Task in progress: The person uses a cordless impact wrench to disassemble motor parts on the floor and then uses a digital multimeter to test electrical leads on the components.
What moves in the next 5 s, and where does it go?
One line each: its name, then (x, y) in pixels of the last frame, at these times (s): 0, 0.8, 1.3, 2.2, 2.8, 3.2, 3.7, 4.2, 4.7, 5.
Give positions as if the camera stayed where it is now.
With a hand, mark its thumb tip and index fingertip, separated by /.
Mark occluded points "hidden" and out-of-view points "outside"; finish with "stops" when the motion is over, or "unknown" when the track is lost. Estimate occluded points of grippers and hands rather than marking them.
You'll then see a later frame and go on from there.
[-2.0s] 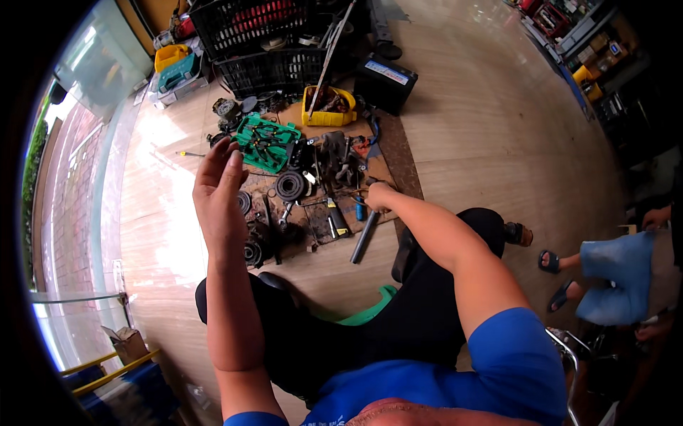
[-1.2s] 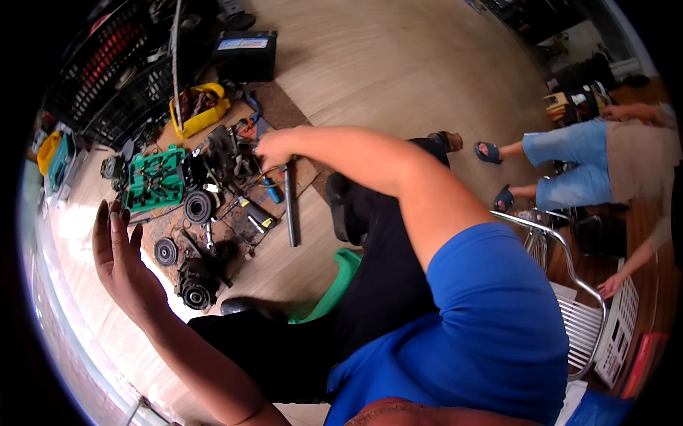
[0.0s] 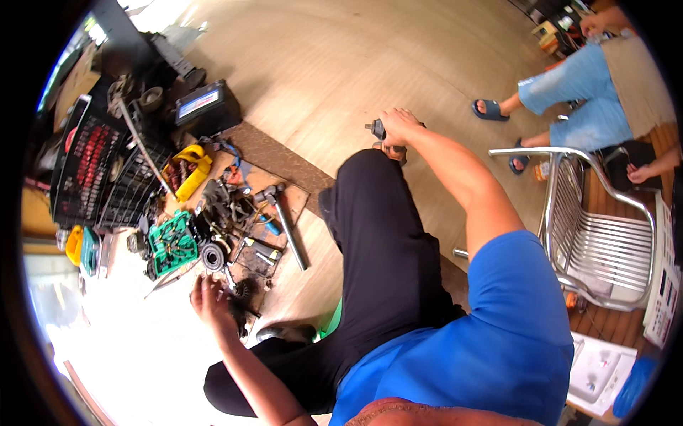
orange and black cordless impact wrench: (388, 133) (154, 339) (154, 379) (211, 291) (218, 305) (176, 414) (225, 282) (226, 278) (214, 310) (214, 310)
grey and orange tool battery pack: (396, 157) (252, 302) (240, 319) (301, 305) (316, 287) (292, 284) (331, 284) (335, 278) (329, 279) (317, 280)
left hand: (206, 282)/(202, 273) (221, 289)/(233, 255) (206, 316)/(210, 290) (271, 295)/(284, 272) (280, 287)/(292, 259) (263, 296)/(273, 269) (302, 286)/(314, 266) (306, 281)/(320, 258) (293, 280)/(309, 259) (283, 284)/(298, 261)
right hand: (390, 139)/(388, 117) (179, 306)/(126, 268) (219, 336)/(188, 318) (248, 312)/(225, 296) (270, 307)/(253, 293) (285, 285)/(221, 247) (308, 141)/(261, 167) (318, 143)/(264, 179) (311, 164)/(258, 206) (305, 185)/(262, 203)

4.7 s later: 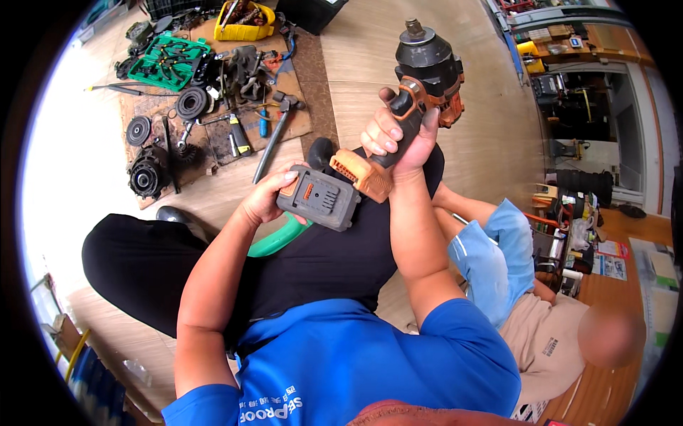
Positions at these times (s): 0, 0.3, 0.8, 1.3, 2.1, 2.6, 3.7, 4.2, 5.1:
orange and black cordless impact wrench: (414, 101) (409, 104) (417, 103) (410, 111) (392, 118) (393, 121) (359, 141) (371, 144) (362, 124)
grey and orange tool battery pack: (319, 198) (312, 190) (306, 178) (304, 177) (303, 181) (300, 177) (298, 188) (307, 195) (298, 204)
left hand: (292, 173)/(312, 169) (286, 167)/(305, 162) (278, 151)/(297, 148) (279, 150)/(296, 149) (281, 150)/(296, 154) (277, 148)/(294, 155) (280, 161)/(293, 161) (283, 154)/(301, 161) (271, 155)/(297, 168)
right hand: (445, 111)/(383, 91) (434, 116)/(371, 92) (439, 123)/(380, 94) (415, 138)/(369, 104) (390, 150)/(350, 111) (388, 157)/(352, 114) (343, 185)/(334, 159) (351, 189)/(343, 145) (358, 162)/(313, 130)

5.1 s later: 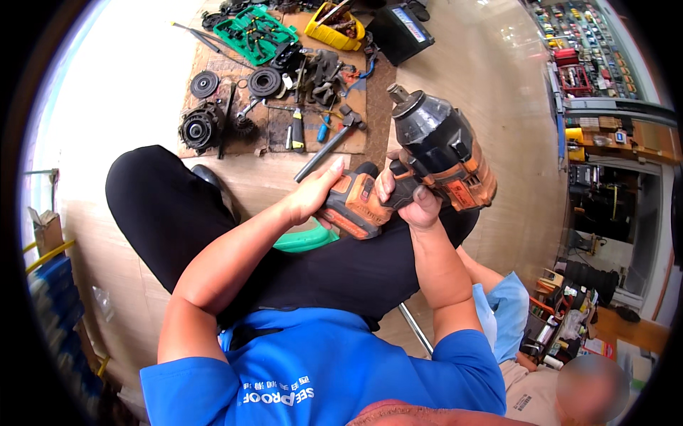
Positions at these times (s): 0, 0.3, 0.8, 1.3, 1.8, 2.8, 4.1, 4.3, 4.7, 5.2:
orange and black cordless impact wrench: (429, 162) (420, 156) (417, 156) (415, 145) (413, 147) (386, 185) (396, 172) stops
grey and orange tool battery pack: (348, 212) (344, 223) (342, 218) (348, 211) (346, 214) (336, 205) (352, 207) stops
left hand: (338, 159)/(351, 180) (329, 163)/(352, 195) (327, 160)/(349, 191) (330, 162)/(346, 186) (330, 164)/(347, 189) (326, 165)/(343, 177) (355, 194)/(354, 171) stops
right hand: (423, 192)/(388, 152) (413, 179)/(383, 155) (407, 175)/(383, 153) (404, 157)/(391, 143) (409, 170)/(386, 143) (369, 204)/(372, 173) (371, 196)/(374, 174) stops

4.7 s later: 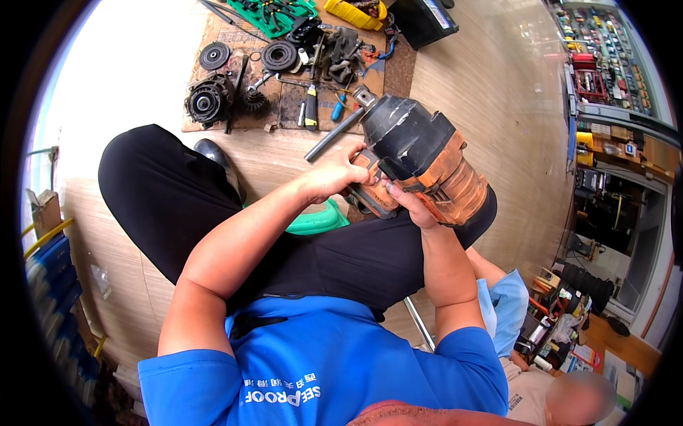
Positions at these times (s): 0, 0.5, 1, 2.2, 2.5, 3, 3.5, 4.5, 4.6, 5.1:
orange and black cordless impact wrench: (418, 162) (418, 162) (429, 166) (445, 158) (443, 149) (456, 144) (477, 150) (459, 160) (458, 162) (430, 166)
left hand: (370, 181)/(369, 155) (371, 182)/(369, 156) (377, 168)/(370, 155) (374, 176)/(371, 149) (377, 179)/(371, 153) (377, 150)/(371, 151) (367, 135)/(373, 150) (375, 164)/(380, 162) (376, 166)/(380, 164) (371, 179)/(382, 171)
right hand: (393, 183)/(393, 166) (391, 182)/(393, 164) (399, 188)/(400, 168) (409, 183)/(403, 158) (413, 171)/(406, 144) (436, 155)/(424, 131) (465, 159)/(449, 134) (433, 185)/(423, 151) (431, 186)/(421, 157) (408, 196)/(411, 173)

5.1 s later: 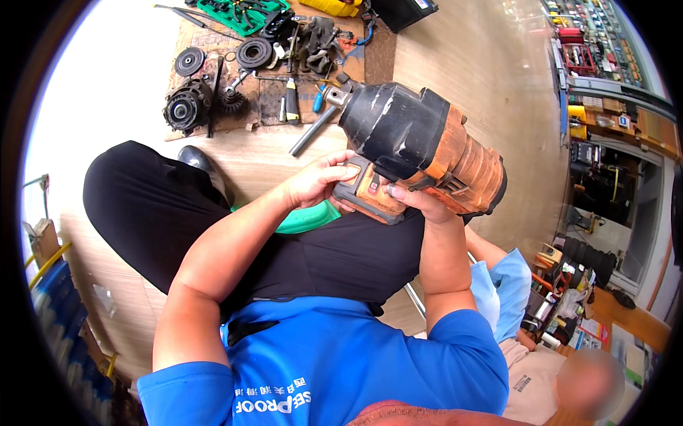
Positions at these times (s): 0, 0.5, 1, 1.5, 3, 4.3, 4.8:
orange and black cordless impact wrench: (416, 151) (432, 150) (478, 138) (493, 143) (499, 154) (508, 174) (505, 168)
grey and orange tool battery pack: (363, 193) (354, 183) (337, 167) (349, 175) (337, 132) (283, 146) (274, 144)
left hand: (356, 170)/(367, 161) (343, 157)/(357, 149) (319, 141)/(337, 133) (333, 154)/(345, 141) (306, 144)/(309, 93) (285, 137)/(278, 117) (268, 129)/(265, 119)
right hand: (394, 185)/(396, 161) (403, 185)/(408, 153) (453, 159)/(440, 100) (502, 154)/(477, 116) (509, 169)/(485, 134) (521, 188)/(514, 153) (519, 188)/(496, 146)

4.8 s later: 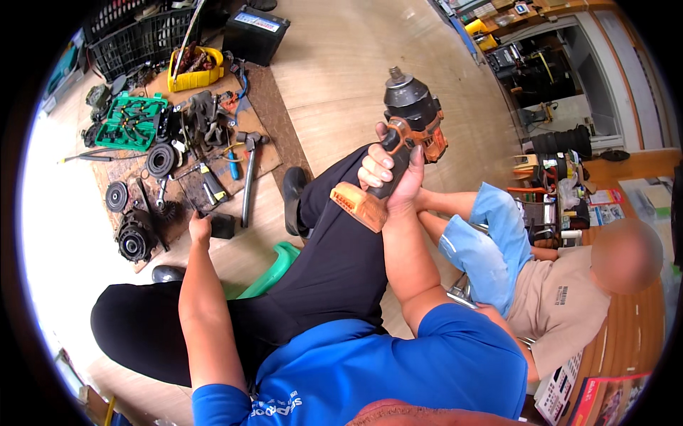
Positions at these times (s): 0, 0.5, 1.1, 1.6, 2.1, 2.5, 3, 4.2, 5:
orange and black cordless impact wrench: (400, 138) (380, 146) (363, 150) (342, 148) (237, 229) (236, 225) (241, 222) (252, 221) (254, 214)
left hand: (209, 216)/(202, 209) (210, 213)/(194, 208) (211, 214)/(195, 210) (216, 158)/(217, 153) (169, 232)/(208, 198) (173, 225)/(207, 199) (180, 218)/(214, 195) (221, 210)/(225, 204) (243, 211)/(246, 209)
right hand: (426, 147)/(380, 126) (410, 156)/(348, 151) (370, 167)/(338, 156) (328, 180)/(322, 160) (258, 199)/(234, 185) (255, 197)/(234, 183) (261, 196)/(249, 189) (274, 208)/(249, 189) (264, 243)/(263, 187)

